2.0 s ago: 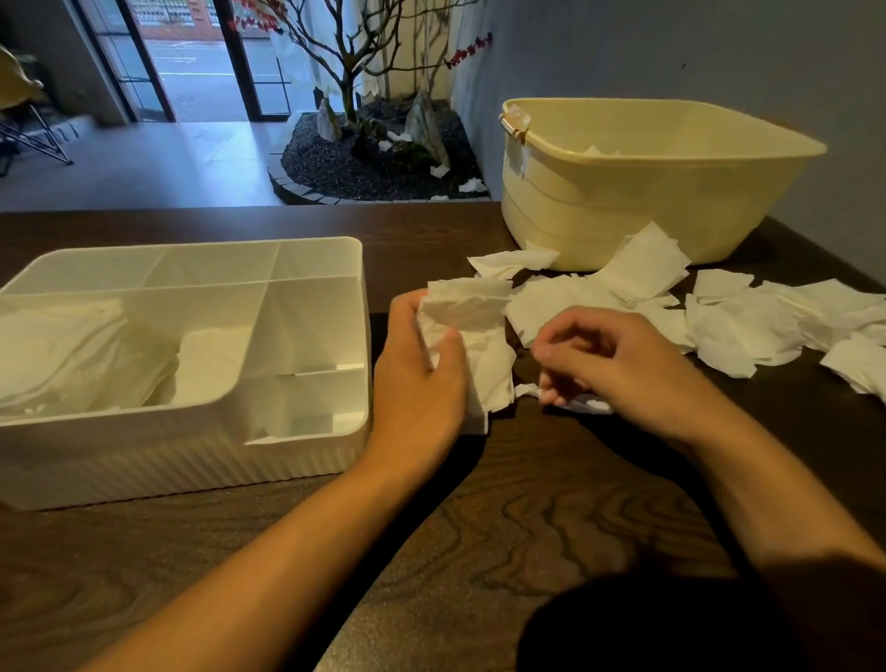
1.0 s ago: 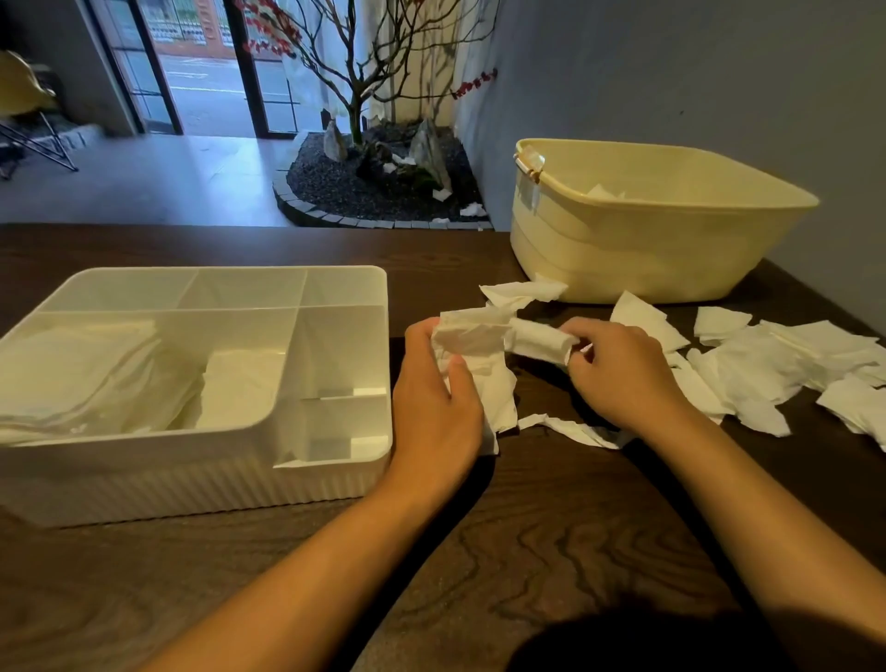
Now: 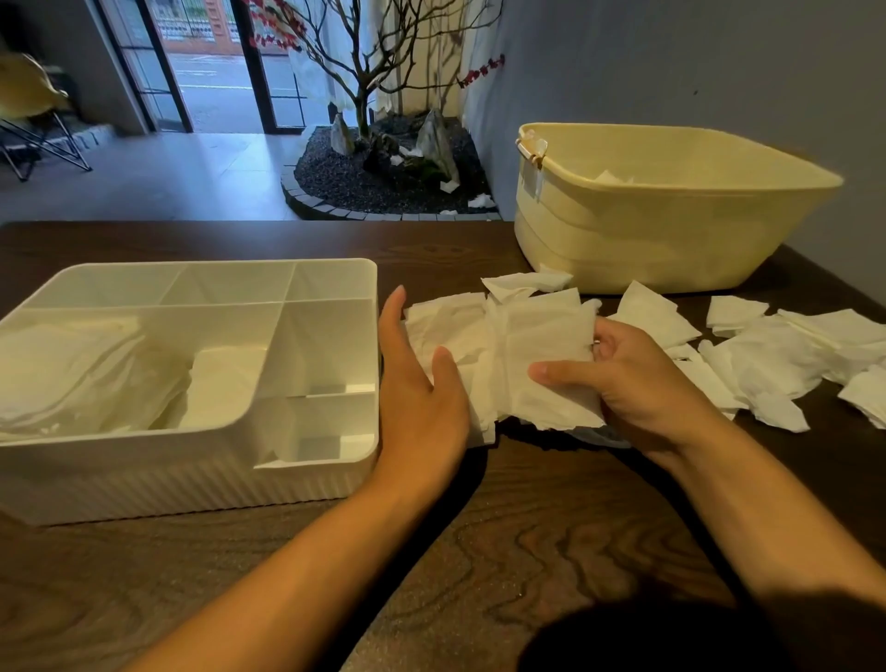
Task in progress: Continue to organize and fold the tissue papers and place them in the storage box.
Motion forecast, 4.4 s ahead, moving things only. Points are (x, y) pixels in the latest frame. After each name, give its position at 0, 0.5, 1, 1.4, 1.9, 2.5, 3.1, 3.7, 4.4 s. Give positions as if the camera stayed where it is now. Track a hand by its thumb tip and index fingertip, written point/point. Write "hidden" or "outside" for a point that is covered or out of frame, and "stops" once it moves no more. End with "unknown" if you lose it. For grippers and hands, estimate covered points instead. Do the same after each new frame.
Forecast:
stack of white tissues: (457, 353) (460, 359) (499, 361) (490, 364) (520, 389) (508, 372) (508, 368) (501, 371) (508, 371)
white tissue sheet: (548, 360) (529, 358) (526, 361) hidden hidden hidden hidden hidden hidden
left hand: (437, 350)/(404, 284) (443, 354)/(429, 279) (482, 329)/(506, 345) (479, 342)/(475, 314) (524, 398)/(507, 329) (488, 378)/(474, 313) (497, 390)/(475, 323) (477, 386)/(467, 324) (500, 356)/(493, 323)
right hand: (529, 377)/(531, 333) (523, 374)/(537, 274) (517, 363)/(538, 264) (510, 360)/(520, 309) (505, 386)/(514, 302) (535, 390)/(517, 361) (533, 386)/(517, 311) (534, 384)/(508, 296) (515, 374)/(494, 321)

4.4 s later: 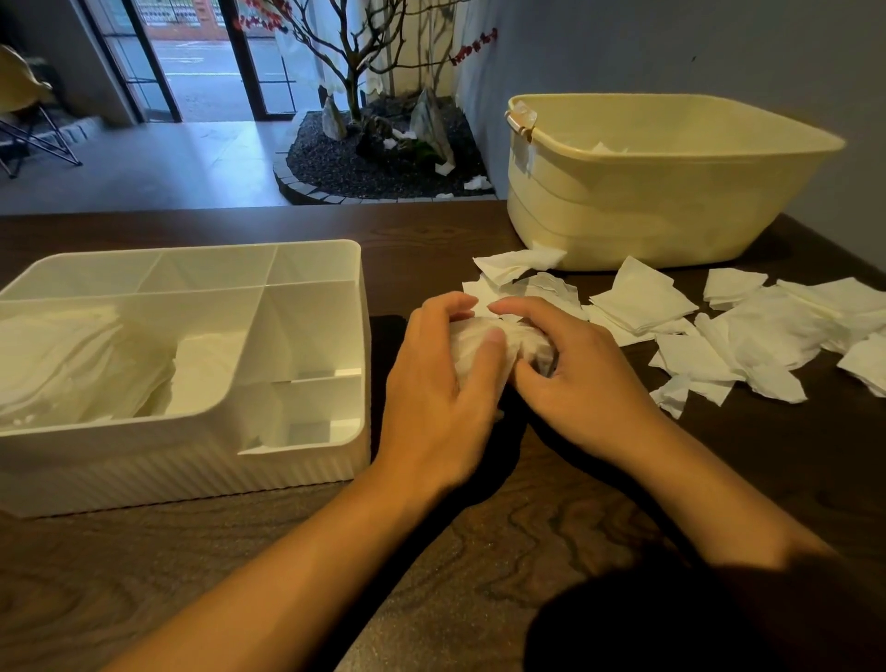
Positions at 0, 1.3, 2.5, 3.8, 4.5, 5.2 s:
stack of white tissues: (498, 349) (515, 357) (212, 289) (219, 337) (239, 354) (207, 353)
left hand: (488, 334)/(481, 300) (514, 351)/(520, 329) (205, 286)/(213, 289) (206, 353)/(194, 292) (203, 369)/(260, 366) (510, 295)/(516, 240)
right hand: (506, 353)/(483, 300) (526, 325)/(521, 279) (282, 271)/(286, 227) (247, 323)/(216, 290) (258, 327)/(222, 296) (560, 290)/(541, 275)

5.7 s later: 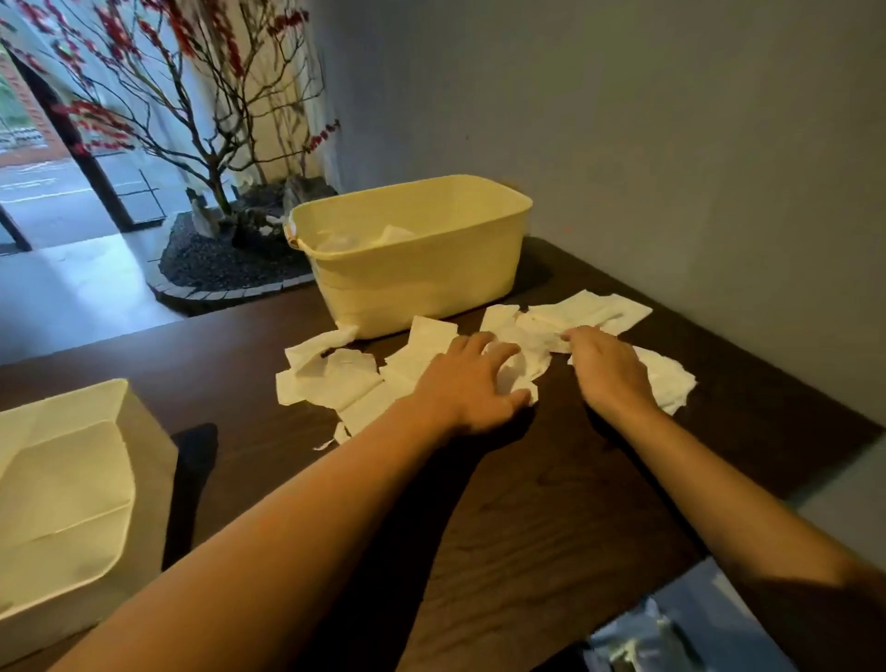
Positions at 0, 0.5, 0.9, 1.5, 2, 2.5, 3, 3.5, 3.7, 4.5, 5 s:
pile of loose white tissues: (485, 360) (470, 371) (406, 405) (348, 460) (343, 480) (333, 499) (333, 499) (319, 463) (253, 468) stops
stack of white tissues: hidden hidden hidden hidden (350, 381) (346, 343) (271, 382) (267, 387) (265, 386) (265, 379) (307, 393)
left hand: (530, 388)/(518, 341) (455, 376)/(433, 328) (385, 381)/(360, 362) (352, 417)/(325, 367) (337, 382)/(348, 357) (328, 358)/(341, 347) (269, 363)/(280, 349) (267, 381)/(255, 357) (264, 381)/(255, 359) (274, 388)/(262, 363) (307, 395)/(313, 382)
right hand: (581, 330)/(568, 346) (514, 338)/(530, 311) (410, 394)/(410, 369) (385, 370)/(360, 342) (378, 391)/(350, 377) (366, 359)/(354, 338) (288, 442)/(296, 406) (363, 399)/(346, 394) (340, 380)/(328, 377) (359, 454)/(352, 423) (394, 425)/(386, 402)

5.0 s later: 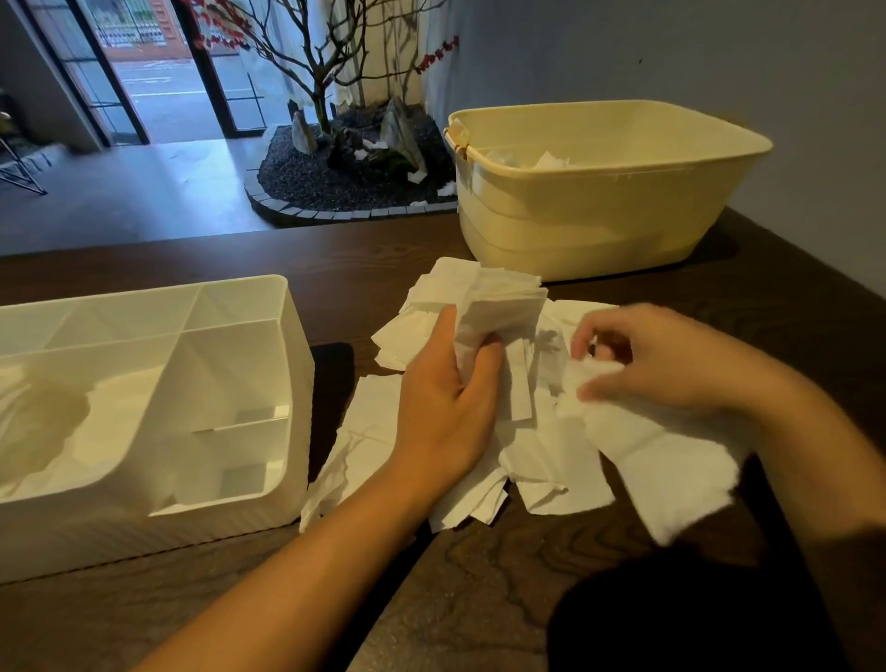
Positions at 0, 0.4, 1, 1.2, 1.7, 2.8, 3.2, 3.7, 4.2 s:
stack of white tissues: (494, 333) (487, 330) (485, 331) (487, 329) (477, 337) (496, 342) (503, 344) (495, 344) (487, 341)
white tissue sheet: hidden (578, 378) (573, 362) (578, 338) (576, 319) (505, 336) (511, 335) (498, 336) hidden
left hand: (493, 335)/(506, 321) (486, 328)/(496, 308) (485, 327)/(494, 304) (484, 328)/(494, 304) (473, 322)/(482, 298) (479, 320)/(503, 299) (453, 312)/(492, 312) (461, 316)/(484, 300) (478, 323)/(483, 294)
right hand: (572, 390)/(568, 362) (584, 418)/(582, 362) (568, 390)/(568, 373) (577, 321)/(570, 329) (575, 287)/(555, 265) (572, 264)/(554, 338) (534, 310)/(528, 299) (534, 304)/(520, 284) (521, 327)/(518, 298)

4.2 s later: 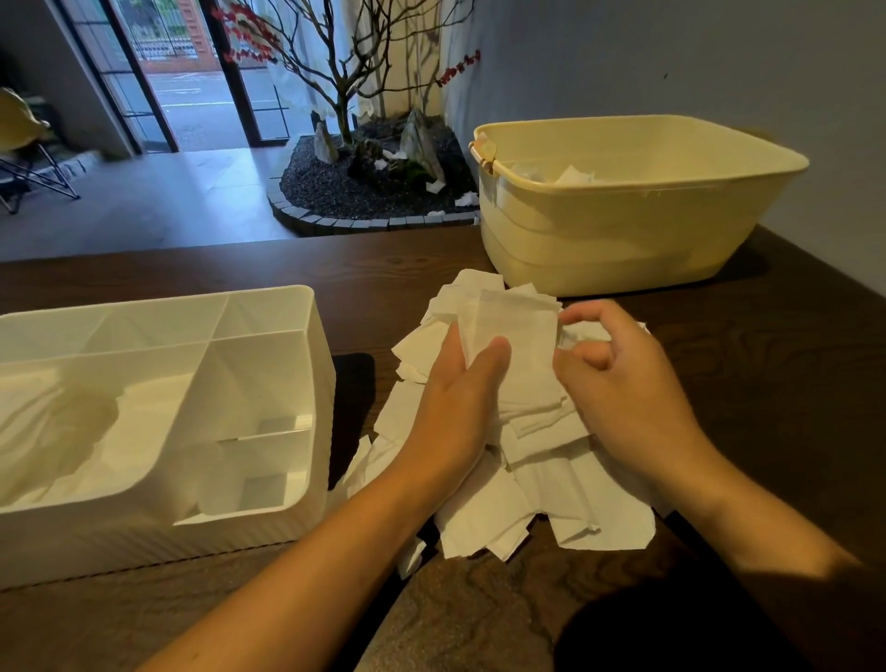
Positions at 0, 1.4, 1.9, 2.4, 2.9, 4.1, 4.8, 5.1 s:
pile of loose white tissues: (519, 454) (581, 374) (579, 388) stops
stack of white tissues: (512, 358) (459, 330) (446, 475) (465, 464) (452, 474) (448, 472) (440, 466) (439, 512)
left hand: (504, 340)/(509, 310) (463, 333)/(468, 295) (441, 481)/(445, 416) (420, 488)/(415, 415) (420, 518)/(394, 411) (451, 454)/(452, 409) (445, 431)/(429, 393) (481, 512)/(478, 439)
right hand: (548, 345)/(545, 315) (476, 443)/(530, 466) (476, 464)/(433, 346) (480, 459)/(483, 422) (497, 497)/(494, 394) (490, 447)/(487, 473) (487, 439)/(485, 443) (487, 469)/(510, 380)

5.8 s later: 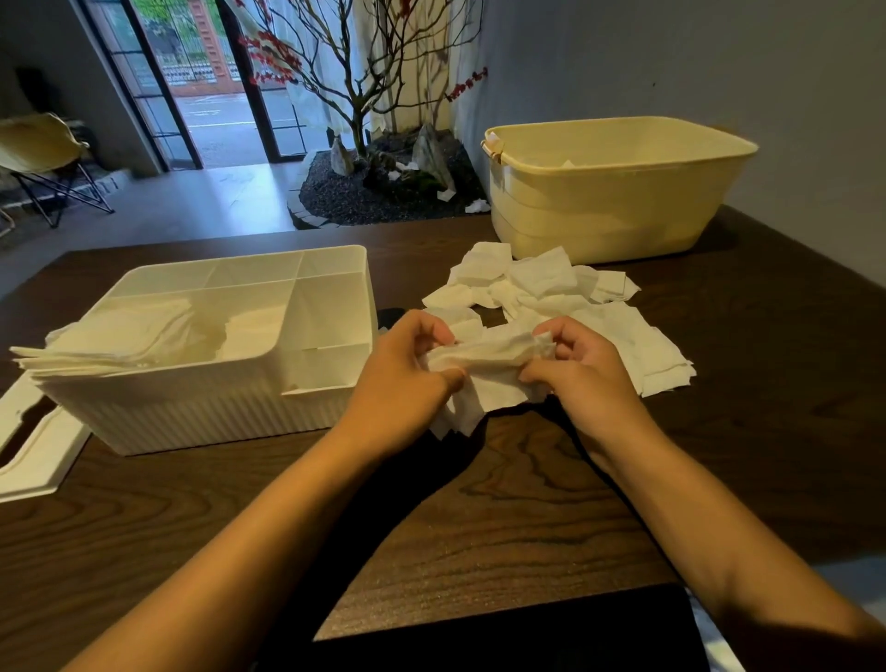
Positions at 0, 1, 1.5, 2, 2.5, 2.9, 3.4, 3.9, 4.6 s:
stack of white tissues: (485, 369) (480, 371) (489, 369) (482, 365) (488, 370) (496, 360) (388, 291) (244, 288) (270, 320)
left hand: (462, 373)/(457, 340) (465, 388)/(446, 327) (476, 385)/(465, 345) (458, 382)/(441, 316) (456, 368)/(467, 315) (480, 372)/(477, 329) (371, 288)/(380, 303) (223, 293)/(229, 295) (242, 314)/(256, 287)
right hand: (519, 371)/(517, 346) (510, 382)/(493, 323) (521, 376)/(505, 325) (515, 369)/(510, 323) (521, 361)/(492, 327) (516, 351)/(504, 315) (396, 302)/(397, 287) (292, 314)/(297, 258) (297, 324)/(263, 296)

